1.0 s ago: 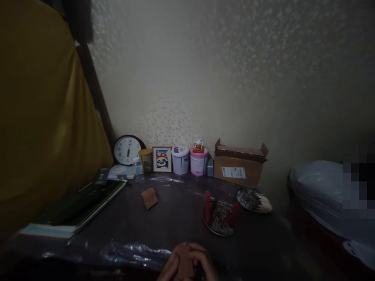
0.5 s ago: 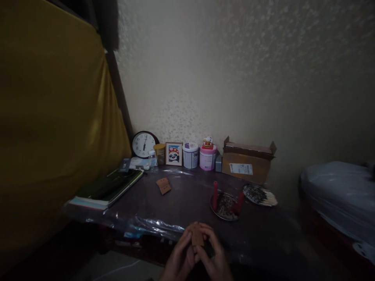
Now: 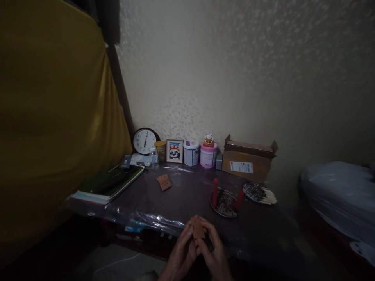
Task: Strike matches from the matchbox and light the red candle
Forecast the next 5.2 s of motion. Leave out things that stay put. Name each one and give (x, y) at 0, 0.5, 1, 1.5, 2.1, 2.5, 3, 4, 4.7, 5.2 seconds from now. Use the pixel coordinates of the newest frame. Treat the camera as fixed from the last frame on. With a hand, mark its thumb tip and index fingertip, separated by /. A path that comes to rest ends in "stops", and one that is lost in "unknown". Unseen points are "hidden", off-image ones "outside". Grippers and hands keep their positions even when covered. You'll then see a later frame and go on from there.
brown matchbox: (198, 229) (198, 228) (198, 228) (199, 227) (198, 229) (198, 229) (199, 241) (200, 250) (201, 254) (201, 257)
left hand: (192, 227)/(197, 219) (192, 228)/(197, 216) (192, 227)/(196, 215) (192, 228)/(197, 215) (194, 228)/(198, 216) (193, 230)/(198, 219) (194, 236)/(201, 228) (195, 242)/(205, 233) (197, 246)/(207, 241) (197, 248)/(207, 240)
right hand: (199, 236)/(199, 224) (200, 235)/(199, 223) (201, 235)/(199, 222) (200, 233)/(198, 222) (199, 233)/(197, 225) (199, 233)/(198, 229) (210, 227)/(207, 227) (209, 234)/(202, 236) (208, 239)/(203, 243) (210, 243)/(208, 248)

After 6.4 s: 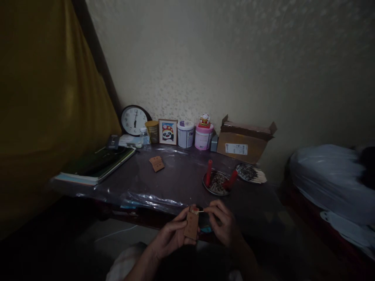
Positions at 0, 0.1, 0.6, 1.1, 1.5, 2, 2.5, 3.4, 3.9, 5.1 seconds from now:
brown matchbox: (192, 226) (192, 225) (192, 225) (191, 225) (191, 224) (192, 225) (192, 225) (192, 220) (189, 214) (191, 211)
left hand: (187, 223)/(194, 207) (187, 223)/(195, 207) (188, 223)/(195, 206) (186, 222)/(194, 205) (186, 221)/(193, 205) (187, 221)/(194, 205) (187, 221)/(194, 204) (186, 217)/(193, 202) (183, 213)/(188, 196) (183, 211)/(190, 201)
right hand: (211, 212)/(203, 212) (211, 213)/(203, 212) (210, 214)/(202, 214) (208, 214)/(201, 212) (209, 209)/(207, 212) (207, 209)/(208, 211) (206, 207)/(206, 208) (204, 209)/(202, 210) (196, 219)/(195, 203) (196, 218)/(197, 203)

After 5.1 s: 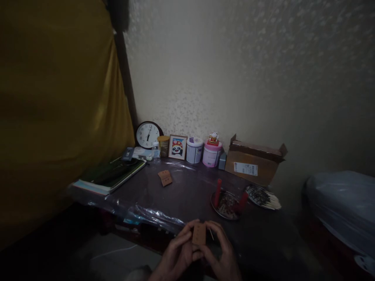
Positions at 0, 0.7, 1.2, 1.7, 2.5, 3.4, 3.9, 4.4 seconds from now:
brown matchbox: (199, 234) (200, 231) (200, 232) (200, 233) (200, 233) (198, 232) (192, 244) (184, 261)
left hand: (191, 233)/(198, 222) (195, 239)/(198, 222) (195, 243)/(197, 225) (197, 244)/(198, 225) (197, 244)/(199, 226) (188, 233)/(193, 228) unknown

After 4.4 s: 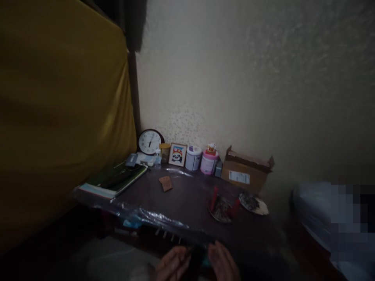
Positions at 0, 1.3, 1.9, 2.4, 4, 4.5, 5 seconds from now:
brown matchbox: (185, 254) (193, 250) (192, 249) (191, 247) (191, 245) (187, 242) (171, 243)
wooden matchstick: hidden hidden hidden hidden (207, 237) (217, 228) hidden
left hand: (177, 255)/(182, 249) (189, 257)/(191, 249) (189, 257)/(190, 246) (187, 254)/(189, 245) (188, 245)/(190, 240) (181, 249)/(183, 238) (161, 247)/(166, 240)
right hand: (222, 246)/(214, 243) (205, 253)/(199, 248) (206, 254)/(201, 248) (204, 255)/(201, 249) (213, 241)/(208, 239) (224, 232)/(222, 231) unknown

